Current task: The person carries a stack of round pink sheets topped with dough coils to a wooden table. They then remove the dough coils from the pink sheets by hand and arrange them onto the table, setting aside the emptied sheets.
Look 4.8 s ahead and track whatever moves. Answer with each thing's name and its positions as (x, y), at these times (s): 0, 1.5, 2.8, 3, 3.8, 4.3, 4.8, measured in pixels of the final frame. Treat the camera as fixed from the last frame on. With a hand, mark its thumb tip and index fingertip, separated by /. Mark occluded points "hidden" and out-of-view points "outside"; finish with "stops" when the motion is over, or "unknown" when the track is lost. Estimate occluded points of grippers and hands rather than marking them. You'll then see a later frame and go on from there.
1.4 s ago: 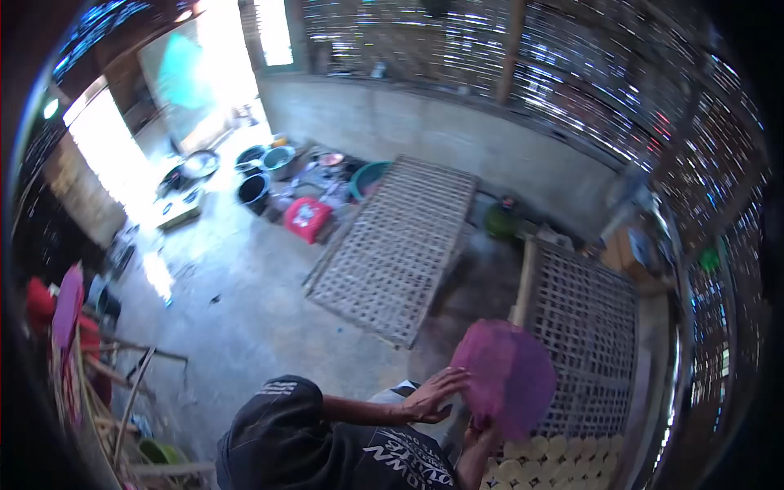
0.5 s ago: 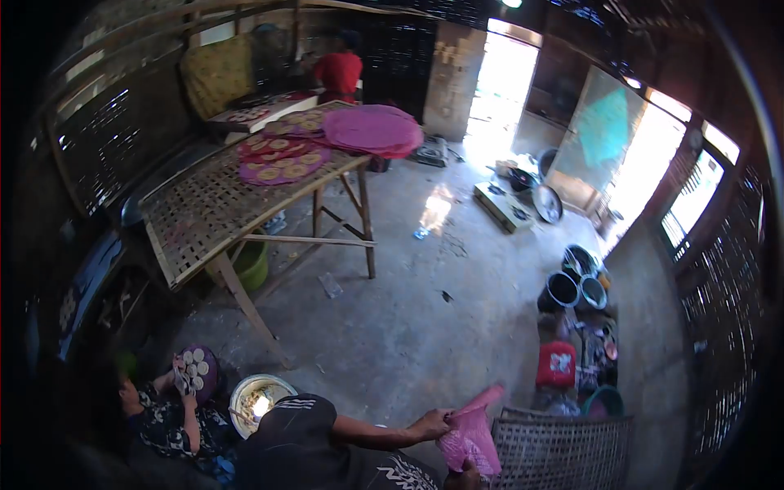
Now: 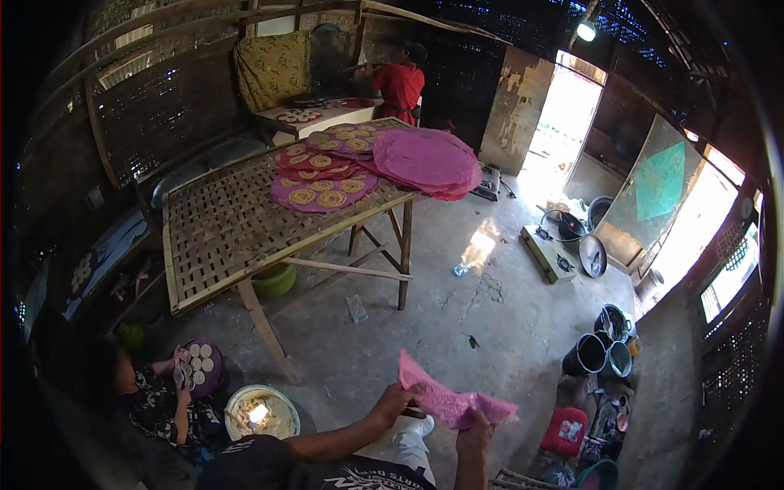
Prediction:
empty round pink sheet: (453, 402) (412, 154) (423, 147) (423, 147) (423, 147) (426, 143) (423, 136)
left hand: (420, 385)/(425, 390) (393, 211)/(397, 212) (367, 149)/(365, 137) (367, 151)/(370, 141) (371, 145)/(369, 141) (369, 140)/(369, 137) (369, 149)/(371, 140)
right hand: (473, 409)/(483, 398) (449, 174)/(463, 176) (478, 164)/(495, 172) (479, 173)/(493, 174) (403, 173)/(408, 154) (427, 152)/(425, 157) (398, 167)/(402, 155)

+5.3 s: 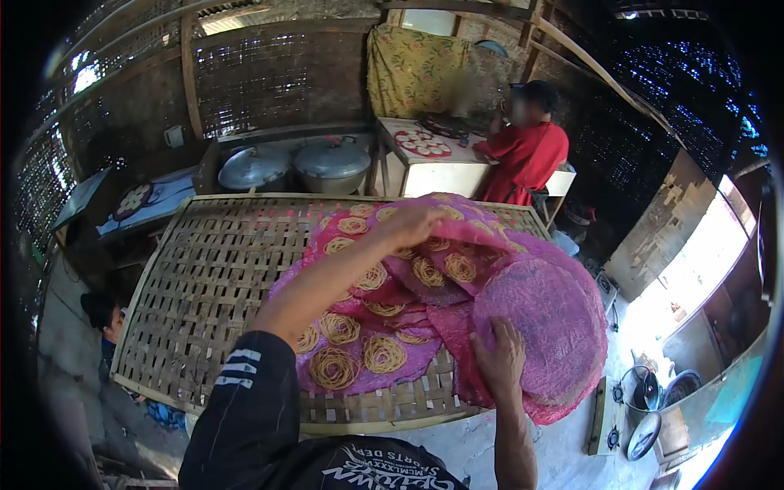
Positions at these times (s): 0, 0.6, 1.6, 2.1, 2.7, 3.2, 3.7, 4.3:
round pink sheet with dough coils: (435, 220) (294, 299) (278, 301) (278, 301) (278, 301) hidden hidden hidden
round pink sheet with dough coils: hidden (461, 233) (456, 223) (418, 211) (230, 306) (278, 312) stops
round pink sheet with dough coils: hidden hidden hidden hidden (451, 234) (457, 235) (457, 227) (447, 211)
left hand: (437, 227)/(447, 218) (239, 336)/(259, 330) (439, 217)/(428, 230) (398, 190)/(390, 196) (206, 293)/(209, 290) (213, 325)/(204, 319) (372, 270)/(356, 263) (412, 187)/(404, 192)
right hand: (475, 338)/(495, 320) (473, 336)/(490, 315) (482, 255)/(484, 253) (444, 243)/(443, 235) (250, 346)/(249, 331) (430, 283)/(439, 264) (474, 252)/(475, 250) (459, 234)/(460, 231)

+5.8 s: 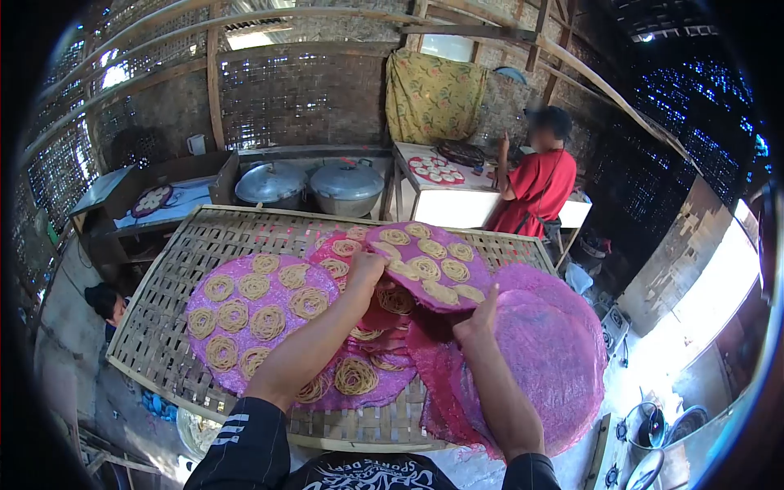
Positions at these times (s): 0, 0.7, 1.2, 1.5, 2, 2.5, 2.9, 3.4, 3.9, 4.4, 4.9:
round pink sheet with dough coils: (429, 263) (429, 269) (353, 241) (255, 306) (253, 322) (250, 316) (249, 317) (251, 312) (252, 316) (308, 351) (418, 484)
left hand: (390, 256)/(390, 256) (374, 244)/(366, 244) (268, 207)/(270, 212) (183, 299)/(188, 292) (211, 377)/(205, 363) (278, 397)/(305, 393) (208, 352)/(224, 336) (185, 314)/(195, 314) (184, 301)/(193, 301) (275, 316)/(277, 307) (418, 391)/(427, 384)
right hand: (492, 282)/(465, 275) (479, 260)/(479, 259) (424, 198)/(418, 195) (308, 254)/(307, 255) (329, 325)/(345, 308) (300, 293)/(324, 265) (312, 296)/(311, 299) (296, 271)/(301, 281) (297, 271)/(298, 265) (403, 333)/(403, 325) outside

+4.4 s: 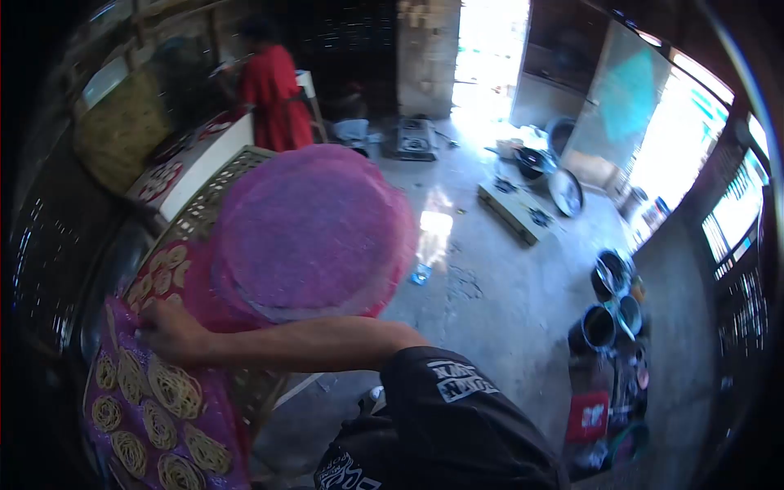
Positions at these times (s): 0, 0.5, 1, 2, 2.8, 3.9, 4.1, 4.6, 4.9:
round pink sheet with dough coils: (159, 410) (312, 409) outside hidden hidden hidden hidden hidden hidden
left hand: (138, 412)/(137, 406) (226, 354)/(232, 341) (424, 391)/(447, 385) unknown
right hand: (143, 334)/(147, 328) (429, 453)/(427, 428) unknown

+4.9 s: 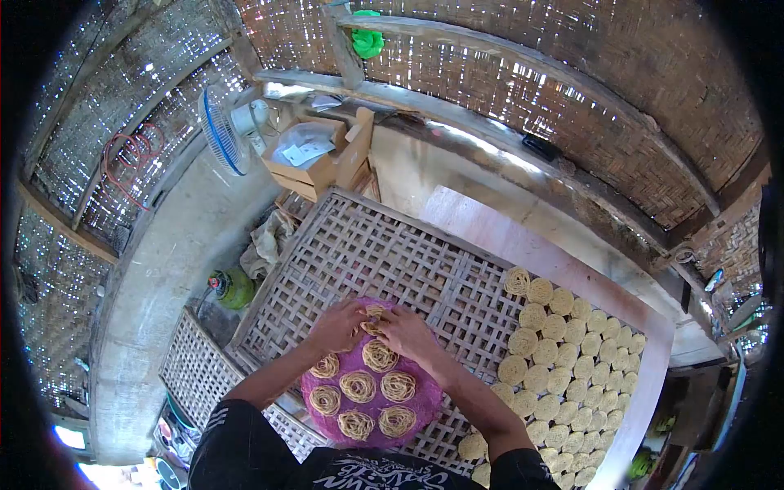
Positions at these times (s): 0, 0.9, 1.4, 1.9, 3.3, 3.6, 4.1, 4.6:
yellow dough coil: (374, 318) (380, 312) (492, 279) (499, 270) stops
yellow dough coil: (380, 355) (380, 355) (380, 355) (380, 355) (480, 265) stops
yellow dough coil: (343, 336) (343, 336) (343, 336) (343, 336) (343, 336) (344, 334) (344, 332) (373, 311)
left hand: (361, 330)/(366, 319) (371, 319)/(373, 304) (494, 270)/(490, 263) (456, 283)/(456, 271) (476, 255)/(475, 247) (452, 265)/(453, 251) (328, 356)/(328, 344) (377, 317)/(380, 303)
right hand: (379, 335)/(378, 323) (393, 313)/(393, 307) (504, 279)/(508, 275) (477, 308)/(485, 298) (485, 268)/(492, 257) (472, 280)/(485, 268) (343, 353)/(341, 342) (393, 307)/(390, 307)

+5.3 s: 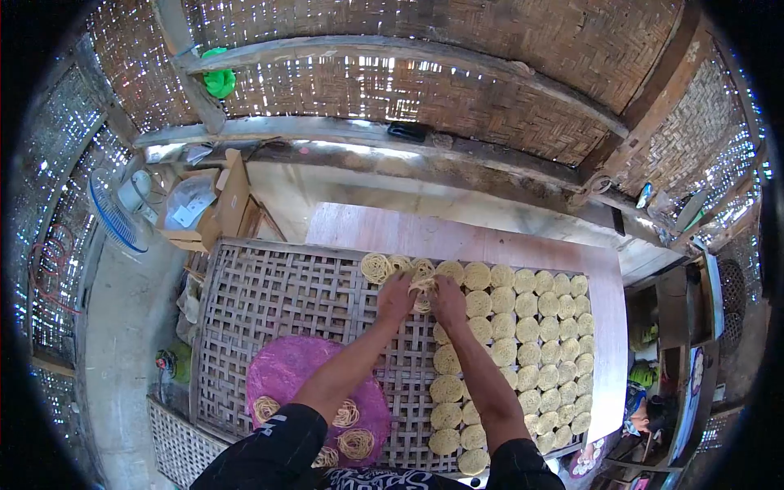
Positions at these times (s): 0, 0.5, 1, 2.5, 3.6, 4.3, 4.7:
yellow dough coil: (345, 413) (341, 411) (347, 402) (395, 292) stops
yellow dough coil: (355, 443) (355, 443) (355, 443) (352, 439) (375, 292) stops
yellow dough coil: (307, 423) (307, 423) (307, 423) (307, 423) (307, 423) (303, 408) (402, 342)
left hand: (417, 288)/(415, 273) (320, 421)/(321, 412) (338, 405)/(336, 394) (333, 435)/(333, 425) (322, 319)/(321, 310) (303, 414)/(299, 398) (399, 337)/(394, 327)
right hand: (431, 290)/(438, 277) (338, 436)/(334, 420) (348, 402)/(352, 402) (356, 456)/(351, 443) (349, 350)/(356, 331) (309, 416)/(317, 408) (408, 338)/(411, 332)

